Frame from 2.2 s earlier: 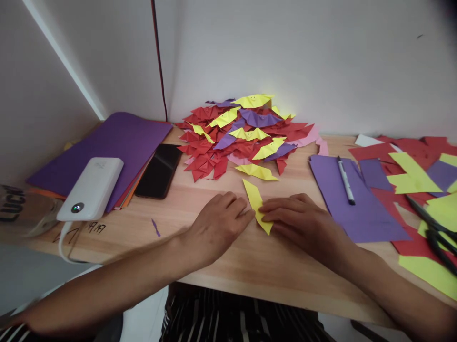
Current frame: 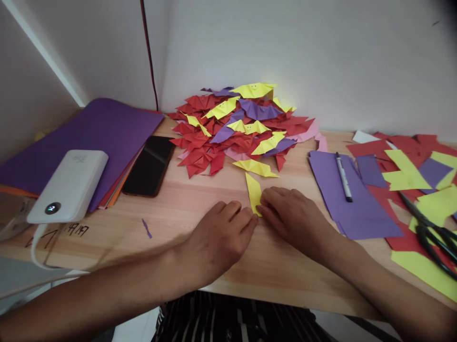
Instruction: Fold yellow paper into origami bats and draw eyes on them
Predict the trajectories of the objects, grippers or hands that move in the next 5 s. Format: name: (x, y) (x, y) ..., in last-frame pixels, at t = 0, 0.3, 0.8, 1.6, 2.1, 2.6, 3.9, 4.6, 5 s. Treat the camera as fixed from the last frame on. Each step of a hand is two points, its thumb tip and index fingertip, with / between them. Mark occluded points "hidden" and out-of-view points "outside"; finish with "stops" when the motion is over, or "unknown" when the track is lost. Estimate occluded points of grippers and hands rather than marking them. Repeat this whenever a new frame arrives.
yellow folded paper strip: (255, 198) (255, 197) (255, 195) (257, 197) (257, 195) (254, 195) (255, 195) (254, 195) (254, 213)
left hand: (248, 226)/(254, 222) (247, 227)/(253, 220) (249, 231)/(256, 220) (248, 229)/(256, 218) (248, 229)/(256, 218) (249, 228)/(259, 217) (248, 227)/(259, 217) (246, 224)/(254, 217) (240, 219)/(247, 214)
right hand: (263, 205)/(268, 213) (262, 203)/(267, 211) (261, 203)/(269, 211) (274, 207)/(258, 196) (285, 211)/(257, 196) (290, 231)/(263, 211) (289, 231)/(269, 224) (272, 222)/(260, 208) (266, 242)/(253, 228)

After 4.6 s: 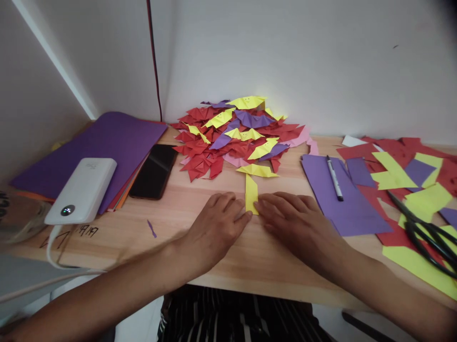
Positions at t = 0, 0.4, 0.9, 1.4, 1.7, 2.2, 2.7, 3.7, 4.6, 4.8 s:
yellow folded paper strip: (251, 196) (252, 212) (258, 211) (262, 215) (262, 215) (263, 214) (263, 214) (262, 215) (261, 214) (255, 215)
yellow origami bat: (257, 171) (257, 171) (257, 171) (293, 186) (295, 179) (287, 195) (296, 188) (284, 120) stops
left hand: (244, 223)/(252, 217) (239, 218)/(245, 213) (242, 223)/(247, 213) (240, 221)/(246, 213) (239, 222)/(244, 215) (241, 220)/(247, 213) (240, 221)/(246, 213) (238, 224)/(240, 222) (241, 224)/(246, 212) (240, 223)/(245, 212)
right hand: (269, 221)/(257, 208) (263, 239)/(251, 227) (263, 242)/(250, 222) (302, 204)/(291, 193) (299, 205)/(290, 197) (301, 211)/(295, 200) (306, 203)/(305, 187) (294, 131)/(293, 133) (260, 242)/(248, 214) (266, 245)/(256, 216)

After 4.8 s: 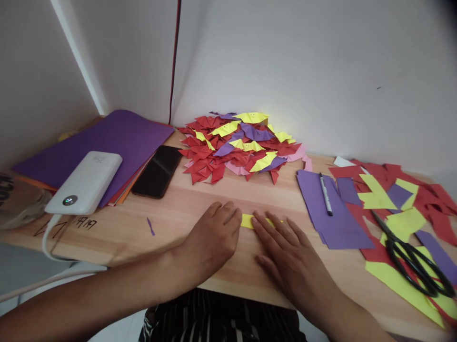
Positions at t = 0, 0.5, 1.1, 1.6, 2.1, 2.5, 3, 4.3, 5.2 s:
yellow folded paper strip: (252, 221) (256, 210) (257, 207) (262, 208) (256, 212) (258, 209) (260, 202) (264, 198) (266, 201)
left hand: (237, 227)/(242, 217) (236, 224)/(251, 218) (249, 211)/(250, 197) (243, 195)/(254, 192) (243, 191)/(256, 189) (244, 190)/(257, 186) (271, 218)/(267, 209) (261, 216)/(261, 213) (260, 219)/(271, 212)
right hand: (260, 252)/(252, 222) (265, 239)/(259, 211) (265, 215)/(258, 202) (264, 221)/(262, 195) (269, 220)/(254, 207) (269, 217)/(254, 215) (269, 211)/(259, 214) (273, 203)/(270, 206) (276, 200)/(274, 203)

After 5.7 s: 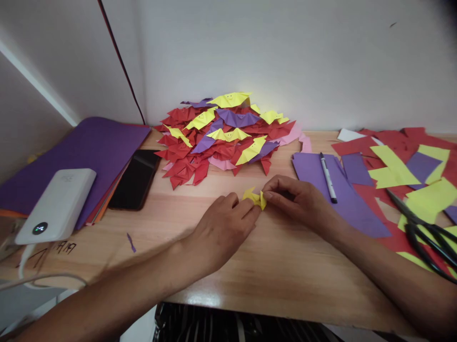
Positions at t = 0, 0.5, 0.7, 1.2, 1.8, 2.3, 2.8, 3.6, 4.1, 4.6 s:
left hand: (249, 220)/(258, 211) (243, 220)/(260, 210) (242, 221)/(263, 210) (237, 215)/(255, 209) (243, 223)/(256, 215) (246, 225)/(259, 216) (248, 228)/(259, 222) (246, 232)/(259, 224) (247, 220)/(257, 216) (247, 224)/(260, 218)
right hand: (265, 194)/(266, 199) (269, 197)/(267, 201) (272, 203)/(268, 208) (273, 208)/(265, 210) (266, 200)/(267, 202) (263, 195)/(266, 200) (260, 195)/(261, 199) stops

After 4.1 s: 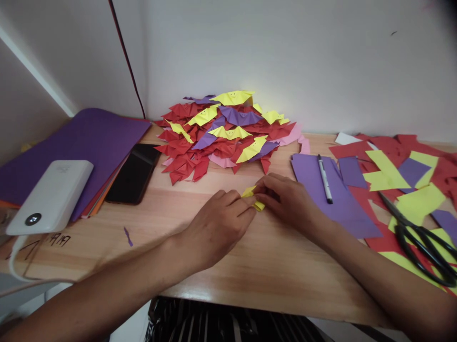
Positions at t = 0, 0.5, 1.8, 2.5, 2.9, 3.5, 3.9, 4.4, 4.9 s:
left hand: (246, 217)/(256, 214) (246, 221)/(259, 215) (243, 216)/(262, 206) (241, 219)/(263, 205) (239, 222)/(264, 210) (240, 224)/(261, 211) (242, 223)/(262, 211) (242, 223)/(257, 214) (241, 224)/(257, 215)
right hand: (258, 193)/(260, 196) (259, 193)/(259, 196) (263, 191)/(255, 194) (286, 221)/(268, 217) (284, 215)/(271, 218) (268, 204)/(282, 207) (273, 201)/(274, 203) stops

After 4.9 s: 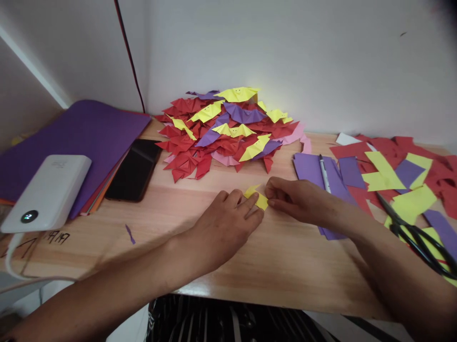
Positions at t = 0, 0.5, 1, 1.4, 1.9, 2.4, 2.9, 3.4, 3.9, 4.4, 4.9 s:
left hand: (244, 222)/(259, 213) (244, 222)/(260, 211) (245, 223)/(257, 212) (254, 230)/(262, 212) (257, 230)/(261, 214) (256, 228)/(263, 211) (246, 221)/(258, 210) stops
right hand: (274, 201)/(276, 201) (273, 203)/(276, 201) (271, 206)/(273, 201) (273, 202)/(272, 198) (274, 205)/(269, 197) (277, 217)/(265, 200) (275, 225)/(262, 208) (271, 218)/(258, 203) (272, 217)/(262, 204) (271, 214)/(265, 201) (273, 225)/(266, 207)

